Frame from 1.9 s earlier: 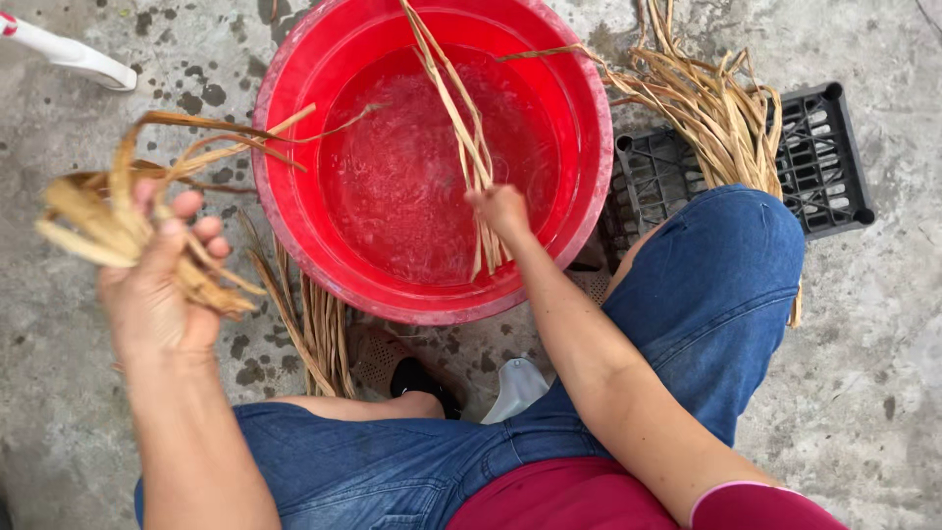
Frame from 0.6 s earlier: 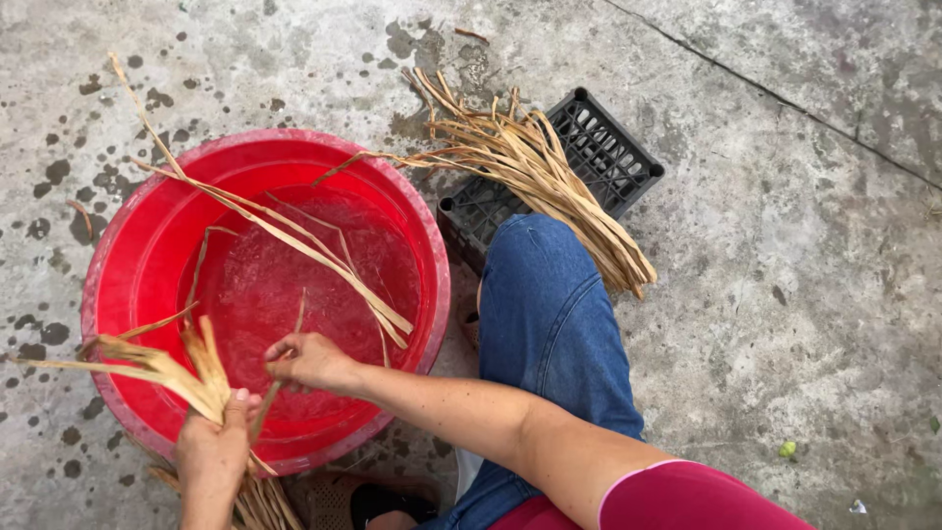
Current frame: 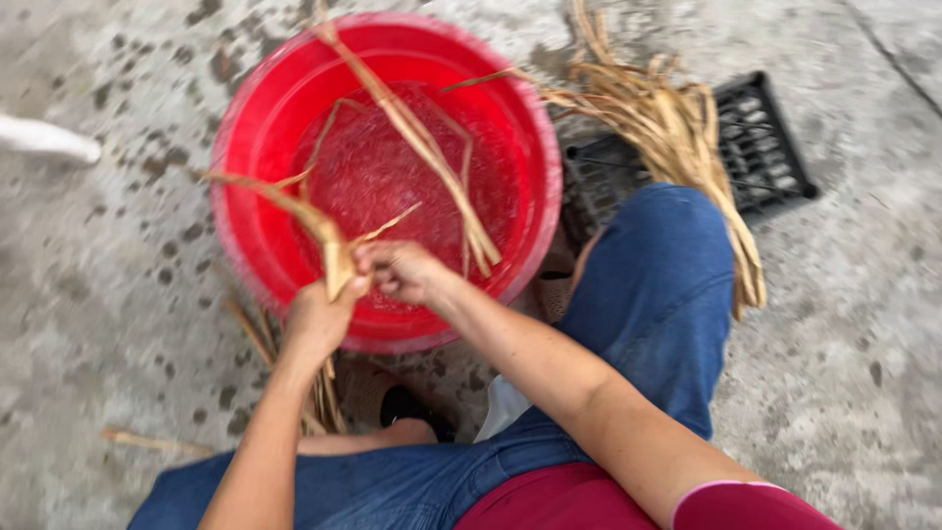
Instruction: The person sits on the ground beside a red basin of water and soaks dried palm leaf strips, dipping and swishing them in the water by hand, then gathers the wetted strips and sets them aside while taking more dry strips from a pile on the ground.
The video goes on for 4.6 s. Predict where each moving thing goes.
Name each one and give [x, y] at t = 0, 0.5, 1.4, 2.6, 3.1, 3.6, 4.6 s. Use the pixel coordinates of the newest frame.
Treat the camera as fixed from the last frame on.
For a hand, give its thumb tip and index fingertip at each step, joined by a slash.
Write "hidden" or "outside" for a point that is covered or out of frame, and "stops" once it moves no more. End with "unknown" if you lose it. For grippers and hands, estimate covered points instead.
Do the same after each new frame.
bunch of dried palm leaf strips: [327, 243] [134, 290] [319, 240] [161, 283] [322, 240] [207, 280] [125, 275]
left hand: [361, 284]/[349, 296] [176, 284]/[195, 289] [349, 263]/[338, 251] [195, 270]/[206, 263] [355, 265]/[348, 253] [251, 293]/[263, 284] [159, 258]/[163, 235]
right hand: [369, 248]/[358, 248] [481, 158]/[472, 159] [363, 255]/[357, 260] [425, 239]/[428, 241] [356, 241]/[352, 249] [461, 153]/[452, 160] outside

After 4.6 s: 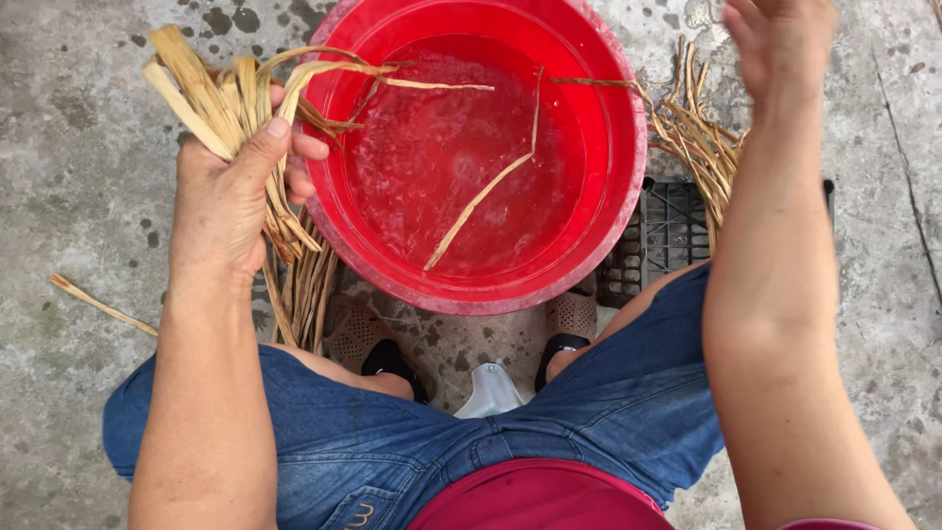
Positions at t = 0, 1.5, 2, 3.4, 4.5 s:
bunch of dried palm leaf strips: [235, 121] [397, 162] [374, 175] [460, 171] [862, 194]
left hand: [280, 118]/[284, 96] [417, 200]/[419, 192] [394, 207]/[400, 208] [465, 216]/[453, 235] outside
right hand: outside [431, 172]/[445, 160] [540, 128]/[537, 137] [503, 221]/[503, 230] [870, 263]/[851, 254]

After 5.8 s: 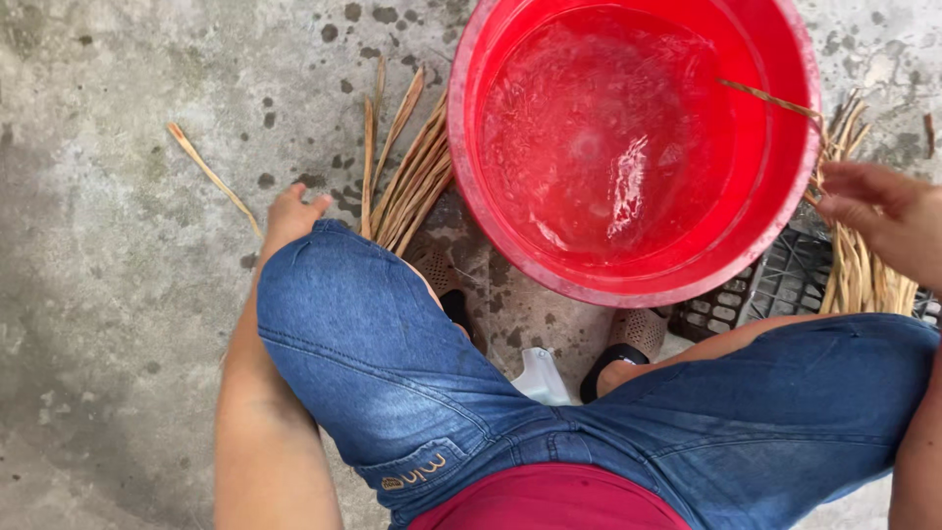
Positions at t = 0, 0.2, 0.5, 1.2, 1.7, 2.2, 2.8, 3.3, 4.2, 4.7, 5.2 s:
bunch of dried palm leaf strips: hidden hidden hidden hidden [399, 190] [297, 131] outside [628, 104] [584, 160] [822, 45] [604, 144]
single thin palm leaf strip: [224, 187] [224, 187] [224, 187] [294, 163] hidden hidden hidden hidden hidden hidden hidden
left hand: [338, 187]/[307, 172] [368, 216]/[326, 199] [400, 203]/[367, 192] [330, 197]/[325, 184] [399, 227]/[380, 218] [302, 167]/[278, 148] [596, 80]/[606, 72] [520, 88]/[520, 62] [532, 161]/[529, 132] [562, 127]/[565, 80] [547, 150]/[552, 104]
right hand: [827, 206]/[830, 177] [813, 218]/[807, 191] [809, 220]/[798, 192] [828, 231]/[830, 205] [817, 216]/[820, 194] [749, 171]/[754, 141] [596, 96]/[600, 123] [636, 130]/[692, 106] [585, 237]/[566, 227] [803, 66]/[798, 29] [624, 155]/[610, 164]

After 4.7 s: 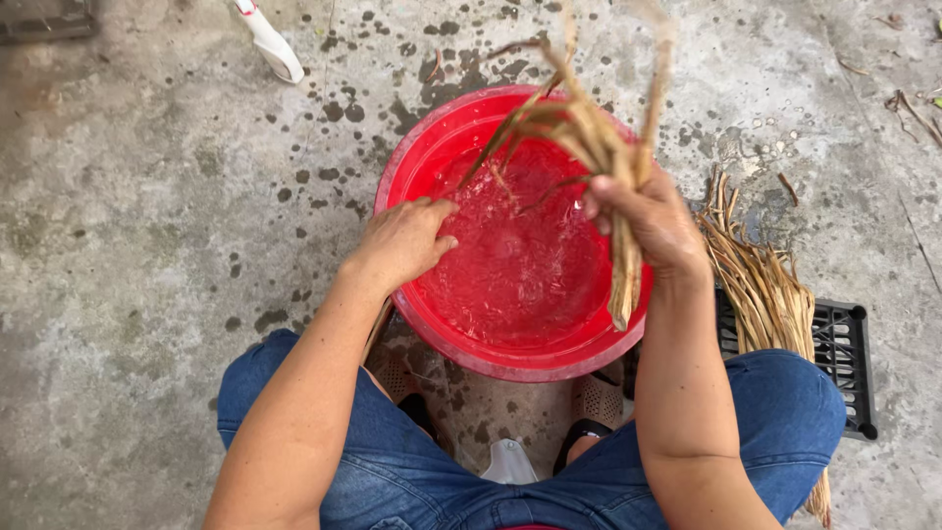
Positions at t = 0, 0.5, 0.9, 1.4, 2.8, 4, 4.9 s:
bunch of dried palm leaf strips: [611, 162] [520, 242] [512, 249] [497, 233] [491, 246] [374, 155] [484, 210]
left hand: [453, 243]/[450, 209] [449, 261]/[447, 226] [445, 271]/[445, 241] [497, 240]/[487, 227] [482, 253]/[476, 274] [392, 184]/[406, 176] [475, 232]/[467, 218]
right hand: [590, 181]/[588, 156] [535, 249]/[528, 257] [525, 283]/[541, 293] [514, 215]/[500, 218] [589, 208]/[575, 215] [505, 245]/[501, 243] [518, 209]/[513, 211]

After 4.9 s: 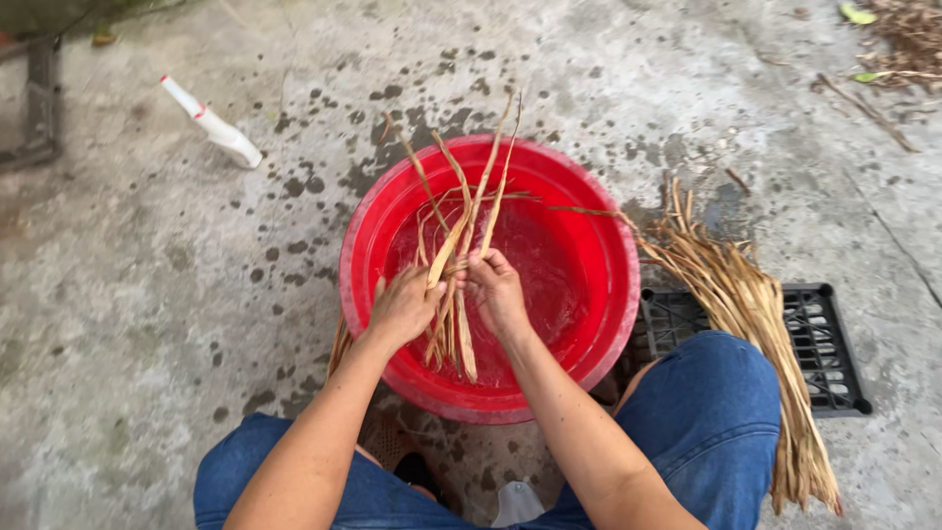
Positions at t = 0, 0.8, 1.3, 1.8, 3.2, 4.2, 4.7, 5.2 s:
bunch of dried palm leaf strips: [449, 258] [435, 277] [449, 298] [282, 237] [452, 267] [461, 308] [263, 259] [325, 247]
left hand: [440, 283]/[431, 270] [429, 305]/[424, 314] [448, 316]/[446, 336] [303, 251]/[319, 246] [455, 306]/[454, 320] [450, 349]/[450, 363] [270, 288]/[293, 296] [343, 263]/[346, 271]
right hand: [475, 255]/[471, 258] [592, 228]/[569, 231] [528, 251]/[520, 262] [496, 261]/[491, 259] [461, 288]/[453, 286] [478, 271]/[469, 286] [578, 253]/[556, 255] [479, 307]/[481, 317]

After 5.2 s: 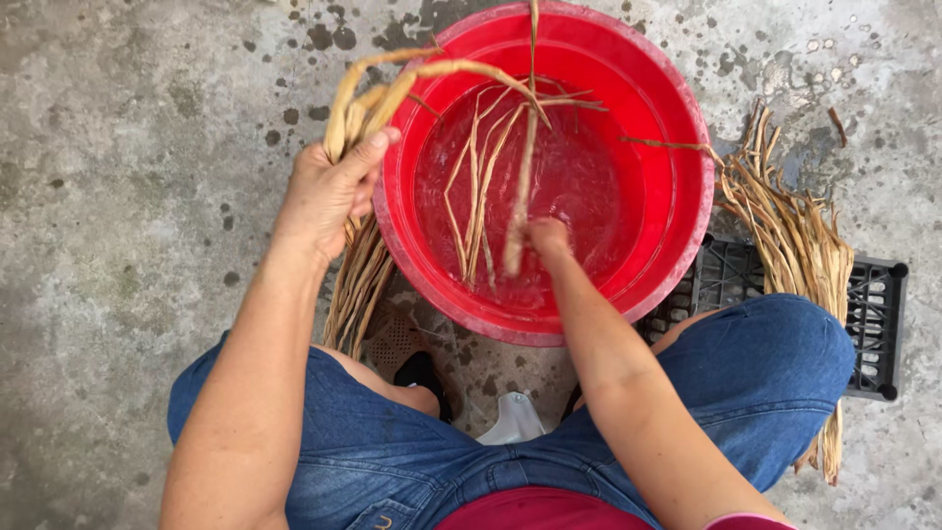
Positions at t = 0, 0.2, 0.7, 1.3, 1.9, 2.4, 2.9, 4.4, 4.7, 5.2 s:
bunch of dried palm leaf strips: [361, 115] [387, 130] [483, 159] [441, 179] [465, 189] [328, 95] [400, 111] [456, 186] [465, 183] [296, 103]
left hand: [388, 137]/[388, 148] [412, 165]/[411, 173] [479, 199]/[475, 201] [438, 230]/[434, 243] [468, 228]/[464, 255] [366, 124]/[375, 114] [438, 146]/[429, 158] [442, 242]/[441, 249] [441, 235]/[451, 238] [329, 150]/[338, 152]
right hand: [514, 218]/[515, 229] [561, 212]/[556, 225] [507, 183]/[497, 176] [644, 170]/[624, 177] [590, 164]/[573, 182] [464, 214]/[461, 217] [503, 217]/[498, 221] [652, 163]/[634, 167] [532, 162]/[512, 176] [605, 173]/[586, 175]

